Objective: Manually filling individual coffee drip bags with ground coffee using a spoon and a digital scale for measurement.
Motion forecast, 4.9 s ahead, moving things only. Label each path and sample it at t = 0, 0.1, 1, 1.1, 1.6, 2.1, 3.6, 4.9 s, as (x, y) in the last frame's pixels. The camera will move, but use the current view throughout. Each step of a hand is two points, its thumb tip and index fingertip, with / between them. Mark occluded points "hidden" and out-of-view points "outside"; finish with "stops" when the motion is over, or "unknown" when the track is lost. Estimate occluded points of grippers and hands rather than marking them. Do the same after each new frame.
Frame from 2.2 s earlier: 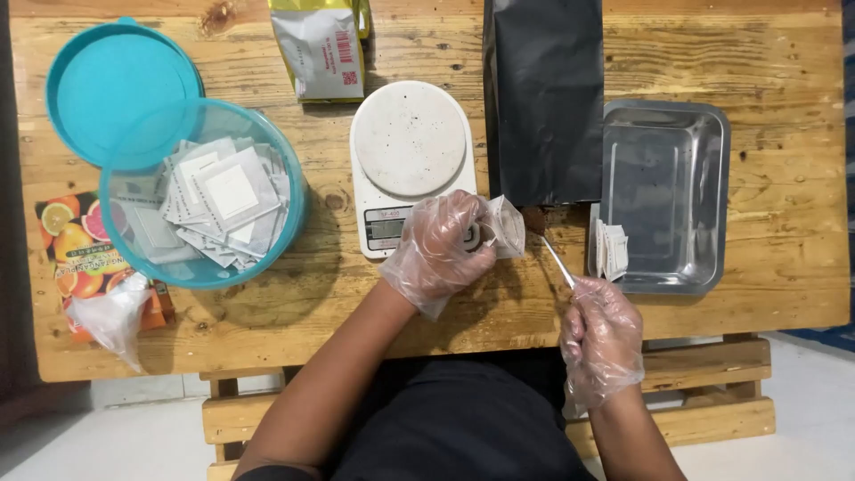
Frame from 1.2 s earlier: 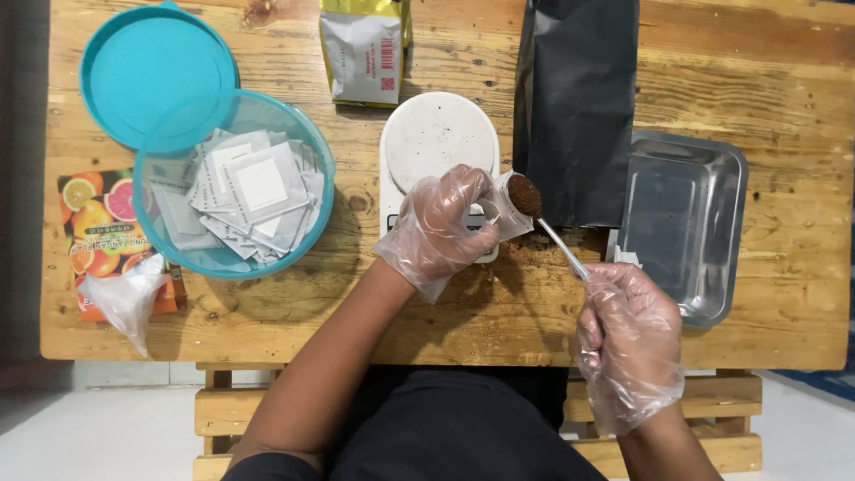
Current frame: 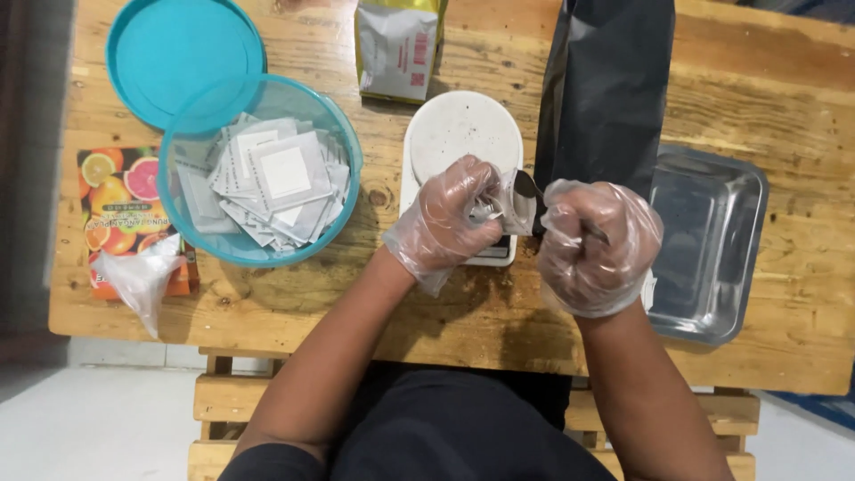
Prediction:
metal spoon: (550, 204) (540, 200) (665, 257) (649, 259) (588, 251) (584, 252) (574, 282) hidden
white coffee drip bag: (518, 203) (517, 204) (525, 215) (528, 219) (533, 225) (532, 226) (526, 218) (494, 171)
left hand: (491, 208)/(487, 200) (493, 209)/(489, 201) (496, 223)/(496, 211) (494, 227)/(503, 213) (505, 229)/(512, 216) (505, 225)/(508, 214) (498, 224)/(495, 212) (501, 187)/(488, 166)
right hand: (564, 210)/(554, 203) (554, 196)/(552, 195) (711, 239)/(696, 241) (682, 241)/(681, 248) (570, 257)/(588, 249) (580, 265)/(584, 258) (594, 315)/(580, 308) (515, 143)/(498, 152)

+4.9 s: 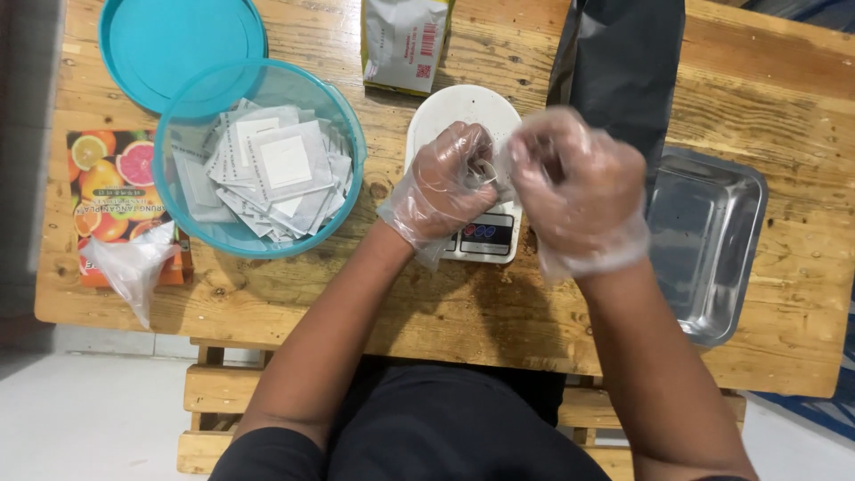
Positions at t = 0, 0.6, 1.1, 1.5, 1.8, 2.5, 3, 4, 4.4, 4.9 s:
metal spoon: hidden (502, 154) (575, 112) (630, 197) (626, 242) (637, 250) (575, 240) (523, 250) stops
white coffee drip bag: (502, 167) (494, 167) (501, 164) (505, 169) (510, 176) (516, 181) (520, 182) (504, 173) (499, 168) (486, 163)
left hand: (508, 183)/(496, 161) (490, 180)/(472, 170) (476, 179)/(475, 167) (482, 185)/(475, 170) (477, 193)/(472, 193) (488, 193)/(488, 175) (494, 194)/(494, 184) (474, 169)/(500, 148) (467, 161)/(488, 157) (477, 150)/(474, 158)
right hand: (529, 138)/(510, 147) (543, 91)/(532, 84) (660, 61)/(626, 47) (706, 132)/(693, 147) (682, 207)/(668, 225) (685, 256)/(696, 266) (558, 252)/(573, 250) (505, 188)/(509, 144) (494, 165)/(514, 148) (489, 155)/(501, 148)

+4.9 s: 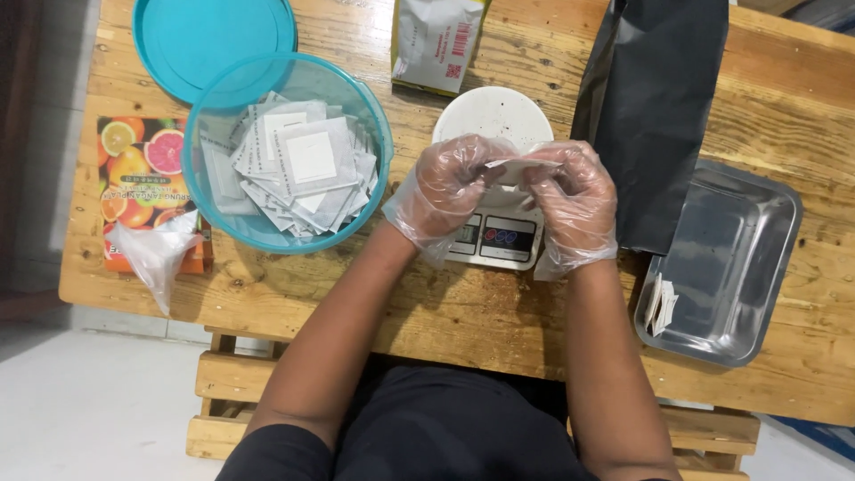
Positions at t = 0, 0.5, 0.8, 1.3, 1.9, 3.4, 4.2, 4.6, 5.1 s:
white coffee drip bag: (517, 171) (512, 167) (508, 168) (503, 145) (501, 145) (504, 144) (512, 147) (517, 171) (522, 197)
left hand: (508, 157)/(504, 165) (493, 150)/(491, 154) (479, 149)/(486, 149) (479, 135)/(476, 136) (476, 128)/(476, 127) (476, 140)/(481, 109) (488, 135)/(494, 131) (489, 163)/(495, 163) (508, 205)/(513, 179)
right hand: (518, 162)/(530, 156) (527, 159)/(533, 159) (533, 163)/(533, 163) (534, 138)/(536, 135) (551, 131)/(558, 122) (530, 146)/(539, 125) (534, 150)/(543, 143) (539, 171)/(547, 167) (547, 192)/(557, 193)

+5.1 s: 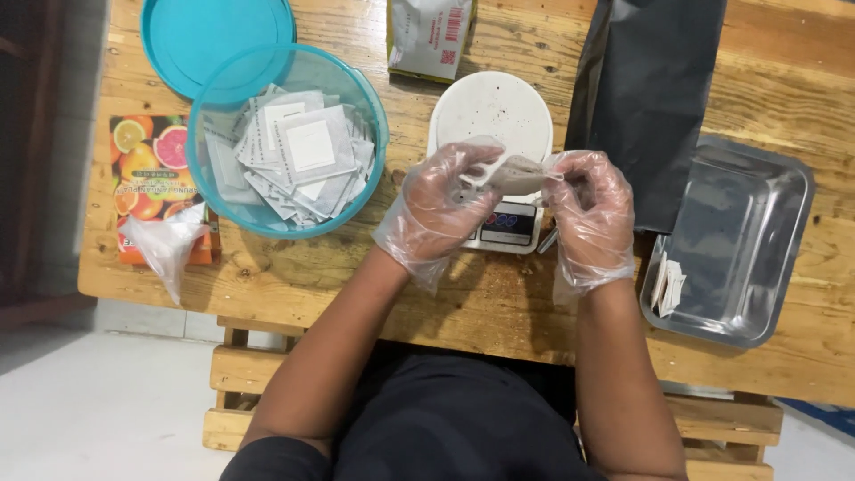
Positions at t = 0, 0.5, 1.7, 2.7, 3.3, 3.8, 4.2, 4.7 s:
white coffee drip bag: (517, 175) (555, 237) (577, 242) (584, 245) (577, 240) stops
left hand: (502, 181)/(506, 154) (547, 257)/(579, 216) (582, 270)/(572, 228) (565, 256)/(574, 228) (554, 243)/(556, 227) stops
right hand: (543, 170)/(553, 171) (575, 224)/(579, 223) (567, 253)/(591, 215) (564, 258)/(593, 213) (624, 243)/(615, 224) (561, 235)/(576, 252) (556, 230)/(570, 250) (588, 244)/(602, 242)

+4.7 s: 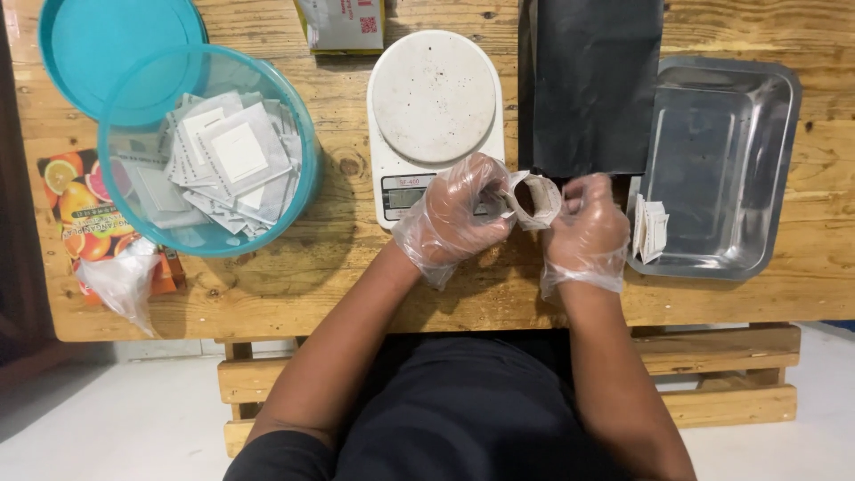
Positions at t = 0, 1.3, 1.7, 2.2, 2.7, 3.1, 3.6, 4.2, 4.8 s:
metal spoon: hidden (609, 215) (642, 231) (575, 236) (532, 229) (544, 223) (545, 219) (569, 222) (598, 205)
white coffee drip bag: (534, 200) (536, 205) (533, 201) (529, 197) (529, 198) (522, 193) (523, 189) (518, 187) (509, 186)
left hand: (514, 207)/(506, 190) (515, 215)/(507, 196) (501, 206)/(502, 196) (501, 207)/(497, 190) (506, 210)/(498, 191) (500, 200)/(489, 183) (502, 199)/(491, 182) (497, 198)/(486, 178) (480, 196)/(477, 180)
right hand: (557, 200)/(570, 195) (611, 254)/(615, 228) (699, 280)/(687, 260) (610, 304)/(631, 292) (548, 250)/(532, 258) (561, 271)/(540, 250) (578, 254)/(556, 244) (617, 246)/(601, 238) (684, 220)/(661, 229)

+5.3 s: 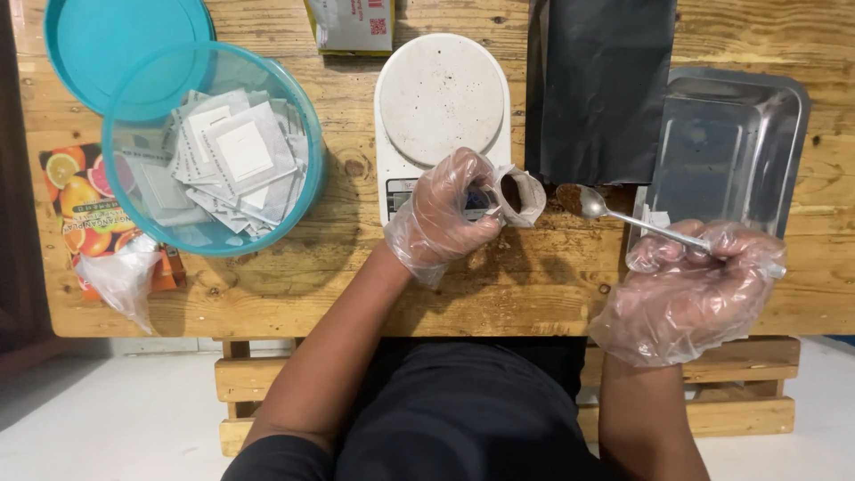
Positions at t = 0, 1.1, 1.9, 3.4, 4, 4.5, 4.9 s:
metal spoon: (657, 230) hidden (577, 224) hidden hidden hidden hidden
white coffee drip bag: (520, 196) (549, 201) (537, 206) (456, 163) (445, 103) (437, 100) (437, 100)
left hand: (492, 206)/(486, 190) (524, 207)/(520, 193) (509, 200)/(515, 181) (434, 155)/(432, 157) (410, 94)/(414, 93) (383, 92)/(391, 77) (403, 131)/(397, 116)
right hand: (746, 259)/(710, 254) (601, 193)/(608, 189) (557, 223)/(568, 181) (477, 164)/(493, 160) (476, 99)/(478, 103) (486, 91)/(483, 79) (487, 119)/(492, 103)

